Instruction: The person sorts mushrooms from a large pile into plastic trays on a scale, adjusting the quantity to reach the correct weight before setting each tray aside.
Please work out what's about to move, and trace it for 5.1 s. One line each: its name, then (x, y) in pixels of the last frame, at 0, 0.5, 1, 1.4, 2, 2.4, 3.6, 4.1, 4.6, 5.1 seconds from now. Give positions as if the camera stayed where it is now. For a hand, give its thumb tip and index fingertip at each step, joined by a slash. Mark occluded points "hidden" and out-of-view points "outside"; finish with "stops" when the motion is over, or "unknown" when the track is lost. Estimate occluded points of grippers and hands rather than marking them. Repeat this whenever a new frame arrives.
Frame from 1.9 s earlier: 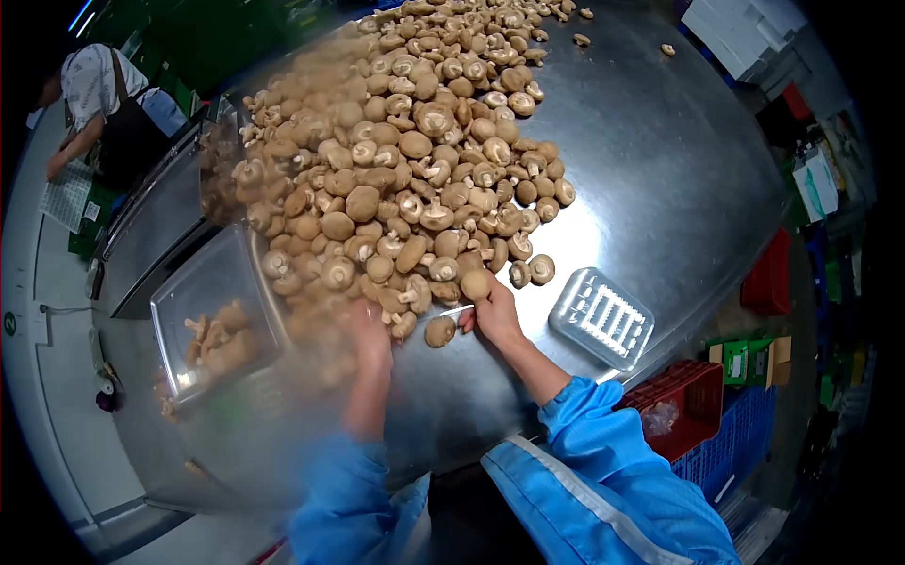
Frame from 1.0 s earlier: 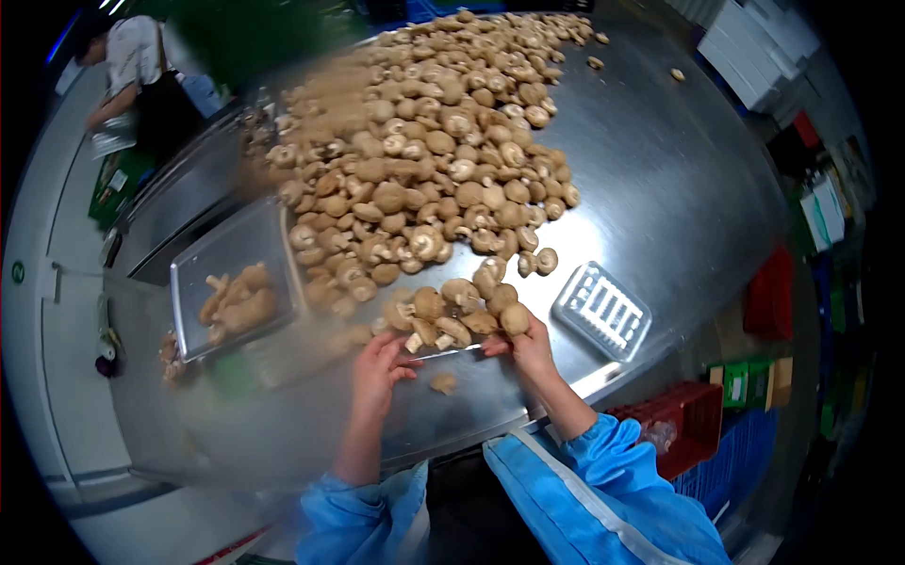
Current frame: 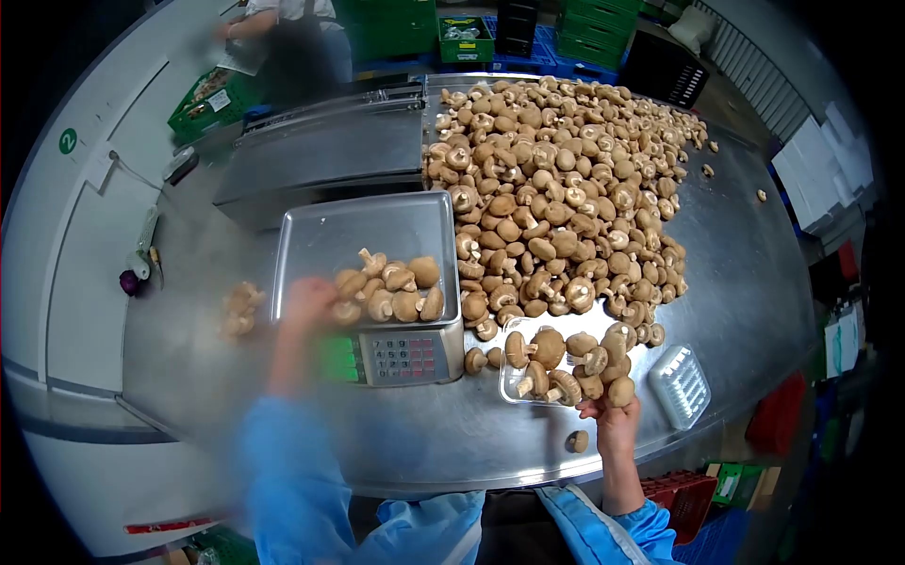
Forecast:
clear plastic tray of mushrooms: (566, 366) (542, 363) (497, 343) (406, 297) (383, 286) (377, 287) (385, 288) (391, 287) (380, 287) (380, 287)
clear plastic tray of mushrooms: (385, 290) (379, 285) (332, 194) (322, 154) stops
left hand: (332, 292)/(331, 295) (326, 287)/(325, 288) (282, 216)/(288, 218) (275, 188)/(283, 186) (273, 274)/(275, 265) (272, 277)/(273, 266) (378, 290)/(366, 255) (369, 287)/(358, 251) (351, 318)/(354, 289) (430, 440)/(431, 419)
right hand: (608, 384)/(597, 380) (588, 383)/(578, 377) (535, 357)/(525, 354) (447, 303)/(440, 291) (434, 321)/(440, 270) (430, 315)/(433, 295) (400, 285)/(412, 250) (434, 312)/(441, 262) (505, 345)/(507, 311) (645, 364)/(674, 334)

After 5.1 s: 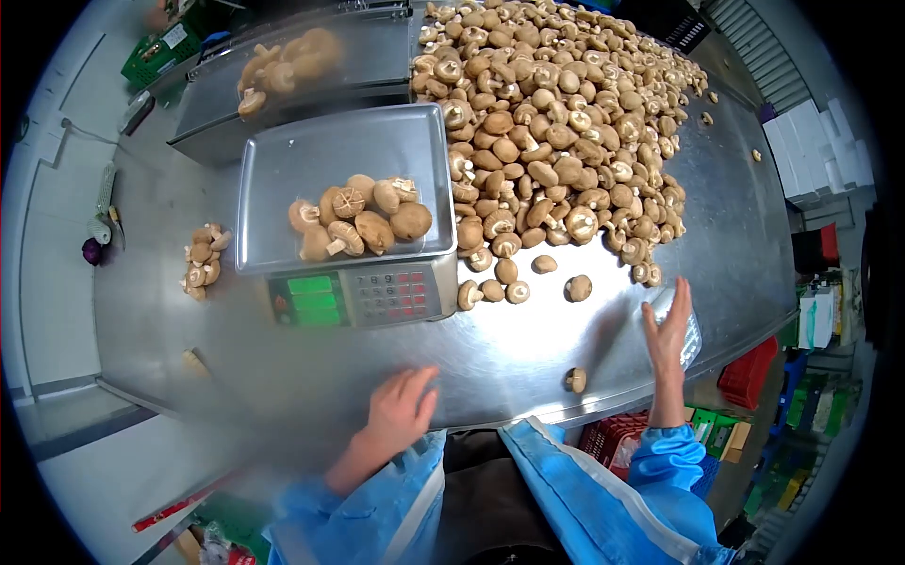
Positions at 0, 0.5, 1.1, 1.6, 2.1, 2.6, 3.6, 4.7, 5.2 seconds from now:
large brown mushroom: (410, 220) (410, 220) (410, 220) (428, 240) (563, 370) (694, 460) hidden hidden hidden
oval brown mushroom: (373, 232) (373, 232) (374, 240) (390, 281) (574, 362) (692, 461) hidden hidden hidden
large round mushroom: (581, 223) (581, 223) (581, 223) (581, 223) hidden hidden (581, 221) (392, 197) (400, 212)
left hand: (427, 390)/(427, 367) (390, 273)/(364, 240) (391, 255)/(361, 227) (411, 304)/(380, 269) (579, 405)/(601, 366) (594, 399)/(614, 378) (589, 302)/(594, 280) (338, 214)/(326, 181) (255, 279)/(252, 254)
right hand: (648, 307)/(680, 279) (661, 339)/(681, 314) (456, 259)/(460, 215) (439, 255)/(444, 220) (597, 338)/(574, 335) (695, 465)/(691, 449) (588, 228)/(597, 213) (392, 256)/(397, 188) (527, 298)/(532, 274)

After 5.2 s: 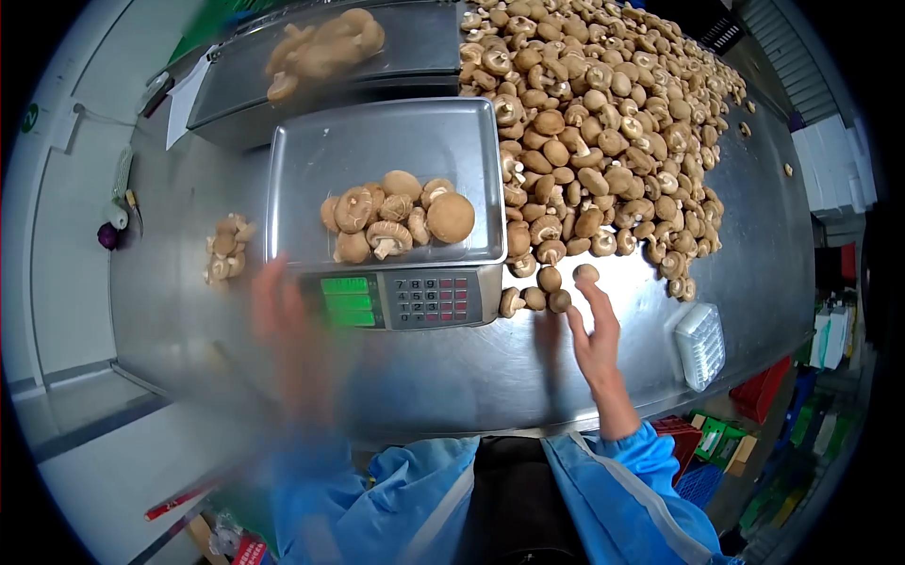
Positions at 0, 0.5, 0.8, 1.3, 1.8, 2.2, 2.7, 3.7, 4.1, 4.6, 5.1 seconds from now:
empty clear plastic tray: hidden hidden hidden hidden hidden hidden hidden hidden (704, 337) (715, 352) (599, 381)
left hand: (290, 286)/(286, 257) (506, 391)/(509, 370) (530, 372)/(532, 353) (512, 337)/(518, 320) (420, 214)/(407, 176) (425, 198)/(418, 164) (395, 230)/(385, 195) (592, 375)/(603, 355) (598, 391)/(610, 375) (593, 393)/(602, 382) (574, 376)/(575, 368)
right hand: (571, 311)/(578, 288) (603, 385)/(603, 361) (616, 407)/(624, 386) (597, 381)/(597, 359) (586, 377)/(583, 364) (593, 372)/(590, 358) (709, 335)/(732, 319) (690, 367)/(730, 334) (690, 366)/(725, 335) (693, 373)/(715, 351) (628, 385)/(623, 369)

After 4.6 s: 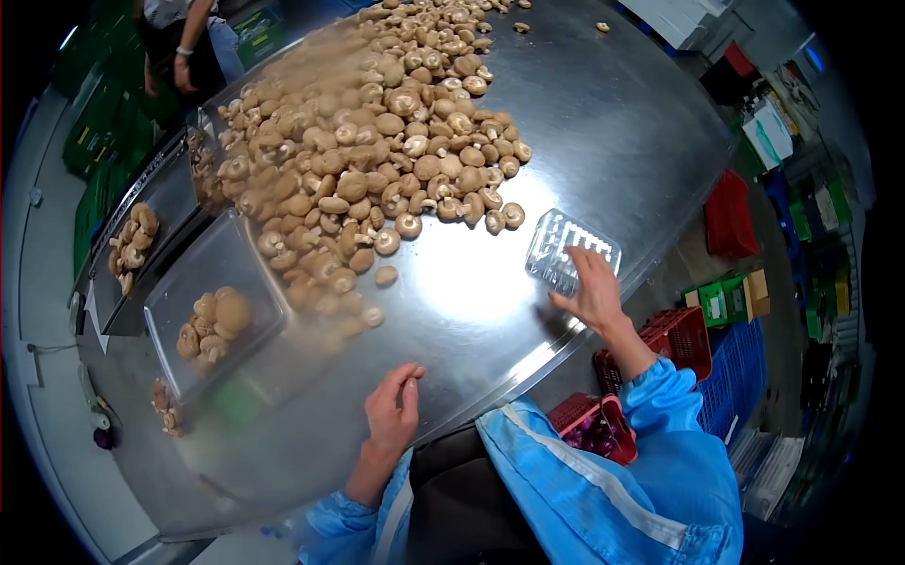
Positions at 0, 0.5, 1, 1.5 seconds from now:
empty clear plastic tray: (571, 251) (433, 363) (405, 349) (401, 349)
left hand: (411, 380)/(413, 365) (407, 371)/(411, 362) (377, 391)/(382, 381) (376, 387)/(387, 380)
right hand: (562, 288)/(570, 250) (460, 351)/(449, 339) (453, 337)/(451, 315) (443, 330)/(437, 321)

